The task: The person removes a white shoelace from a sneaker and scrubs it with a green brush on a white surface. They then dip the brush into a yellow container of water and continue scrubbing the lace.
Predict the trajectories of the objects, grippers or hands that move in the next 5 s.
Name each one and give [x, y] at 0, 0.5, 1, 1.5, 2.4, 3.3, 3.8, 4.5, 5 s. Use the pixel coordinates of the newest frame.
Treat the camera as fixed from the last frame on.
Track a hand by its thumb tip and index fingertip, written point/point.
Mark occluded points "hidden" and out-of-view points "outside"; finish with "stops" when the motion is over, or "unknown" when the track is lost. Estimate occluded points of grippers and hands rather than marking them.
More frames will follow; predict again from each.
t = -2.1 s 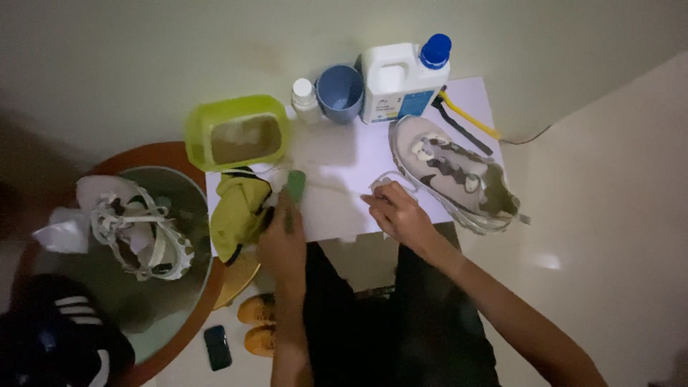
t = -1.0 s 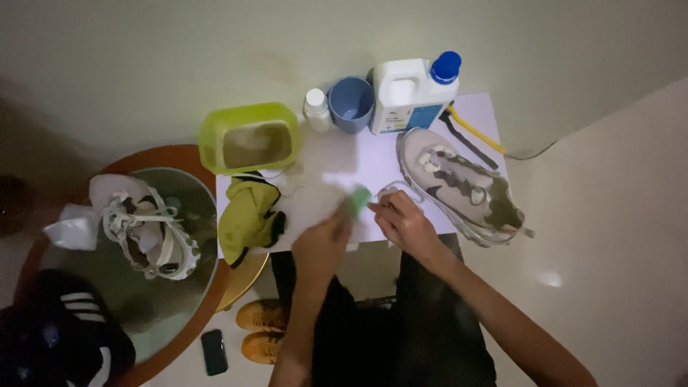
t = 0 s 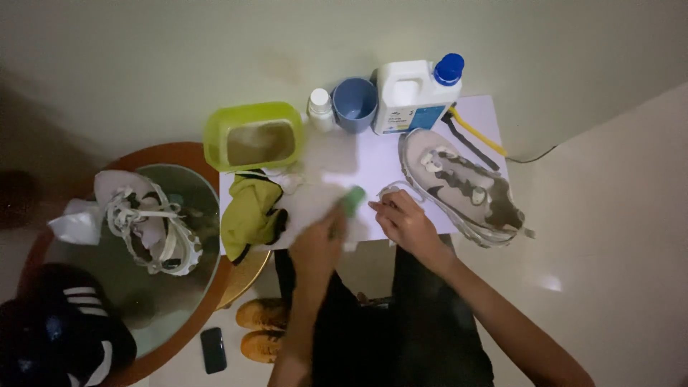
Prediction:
green scrub brush: [347, 207] [320, 194] [336, 200] [360, 210] [355, 207] [323, 192] [345, 202] [330, 197] [317, 196]
left hand: [340, 224]/[340, 203] [324, 211]/[311, 212] [332, 214]/[326, 207] [355, 226]/[353, 208] [351, 221]/[351, 208] [321, 210]/[316, 208] [341, 219]/[338, 209] [326, 207]/[323, 205] [324, 215]/[318, 208]

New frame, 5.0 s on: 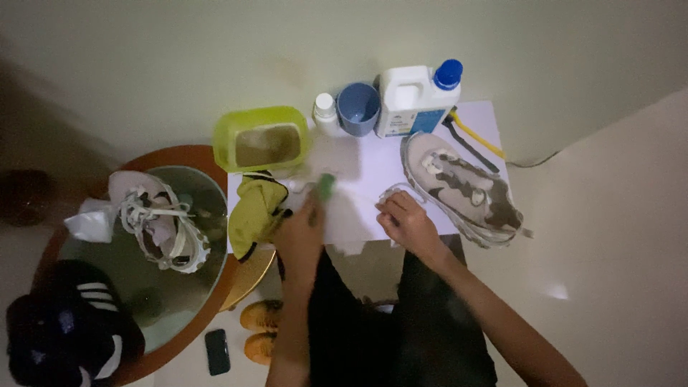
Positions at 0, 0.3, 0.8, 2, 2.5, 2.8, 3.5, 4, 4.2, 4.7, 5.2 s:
green scrub brush: [321, 196] [316, 194] [358, 208] [327, 194] [327, 193] [330, 195] [315, 192] [356, 208] [345, 198] [324, 192] [336, 192]
left hand: [328, 214]/[322, 207] [316, 208]/[309, 197] [353, 217]/[352, 216] [325, 214]/[320, 207] [324, 217]/[320, 203] [326, 217]/[322, 215] [313, 206]/[309, 195] [349, 208]/[348, 214] [342, 213]/[335, 212] [321, 208]/[314, 192] [330, 209]/[323, 211]

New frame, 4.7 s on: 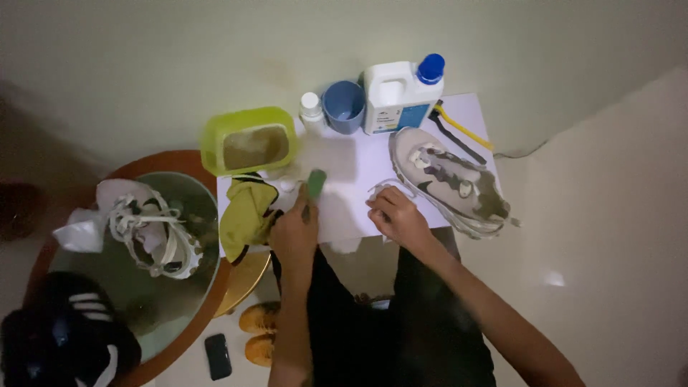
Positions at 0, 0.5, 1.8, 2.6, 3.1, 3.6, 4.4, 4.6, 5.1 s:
green scrub brush: [314, 191] [326, 191] [313, 190] [343, 199] [336, 191] [317, 190] [342, 200] [325, 193] [312, 190]
left hand: [311, 207]/[304, 192] [321, 208]/[314, 210] [311, 207]/[310, 207] [335, 212]/[331, 225] [330, 206]/[325, 216] [312, 206]/[312, 220] [334, 210]/[337, 200] [323, 208]/[319, 207] [310, 204]/[306, 197]

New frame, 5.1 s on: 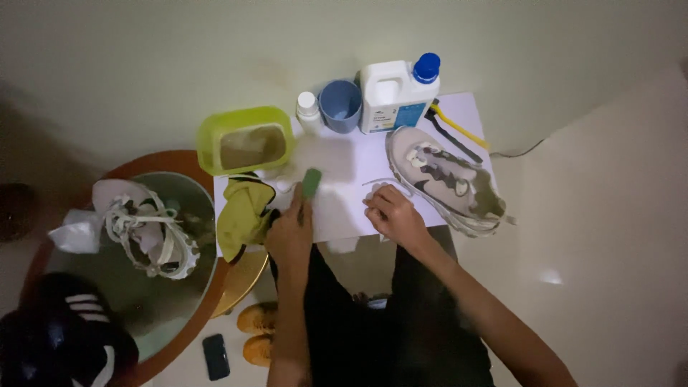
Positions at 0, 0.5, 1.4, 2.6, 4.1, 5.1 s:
green scrub brush: [308, 190] [348, 203] [328, 193] [401, 184] [463, 192] [478, 197]
left hand: [307, 204]/[303, 197] [350, 219]/[334, 230] [321, 208]/[316, 187] [355, 207]/[355, 206] [349, 202]/[349, 202] [362, 205]/[357, 202]
right hand: [371, 203]/[368, 207] [372, 204]/[367, 208] [371, 203]/[369, 206] [400, 176]/[396, 178] [460, 181]/[463, 163] [476, 188]/[476, 197]

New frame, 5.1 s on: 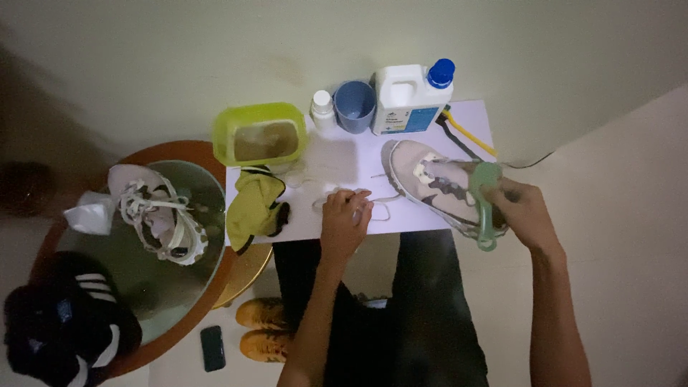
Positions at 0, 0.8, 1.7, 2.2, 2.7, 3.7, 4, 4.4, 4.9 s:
green scrub brush: [486, 200] [278, 209] [315, 197] [424, 169] [403, 177] [416, 183] [418, 171] [385, 150] [249, 132]
white shoelace: [371, 200] [359, 206] [359, 206] [359, 206] [392, 192] [379, 192] [379, 191] [372, 187] [385, 174]
unlaced beige sneaker: [447, 187] [240, 205] [250, 202] stops
left hand: [371, 202]/[366, 199] [232, 220]/[211, 215] [244, 221]/[207, 220] [357, 232]/[352, 221] [391, 198]/[390, 197] [369, 191]/[364, 198] [370, 193]/[368, 193] [370, 195]/[370, 194] [367, 205]/[341, 183]
right hand: [484, 191]/[484, 200] [274, 197]/[276, 199] [313, 181]/[308, 185] [427, 158]/[413, 164] [399, 189]/[405, 177] [421, 193]/[415, 174] [421, 183]/[418, 166] [387, 168]/[385, 167] [253, 134]/[260, 131]

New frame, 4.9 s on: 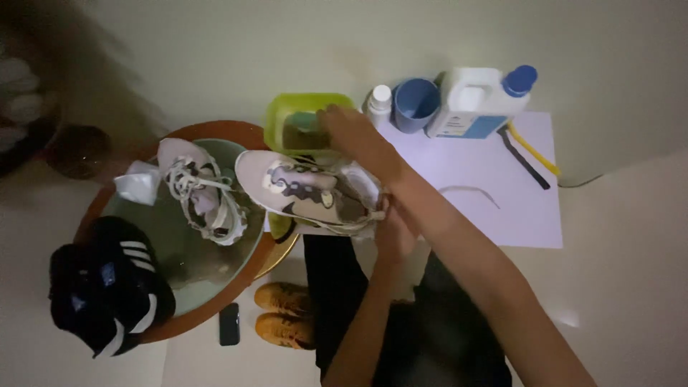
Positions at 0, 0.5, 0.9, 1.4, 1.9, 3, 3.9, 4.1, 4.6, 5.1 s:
green scrub brush: [313, 123] [313, 125] [388, 141] [459, 209] [442, 208] [482, 204] [482, 202] [506, 199] [477, 196] [452, 206]
white shoelace: [453, 188] [452, 191] [438, 204] [457, 205] [451, 202] [458, 201] [463, 200] stops
left hand: [423, 215]/[396, 187] [418, 219]/[405, 208] [428, 214]/[430, 207] [432, 214]/[436, 210] [427, 209]/[432, 207] [431, 212]/[434, 211] [431, 210]/[434, 211] [434, 211]/[435, 212] [430, 210]/[432, 215] [431, 210]/[436, 208]
right hand: [317, 126]/[323, 123] [338, 137]/[336, 135] [400, 152]/[392, 140] [475, 240]/[467, 213] [454, 236]/[447, 215] [488, 235]/[483, 210] [493, 232]/[487, 217] [501, 233]/[493, 207] [486, 229]/[481, 222] [465, 238]/[457, 209]

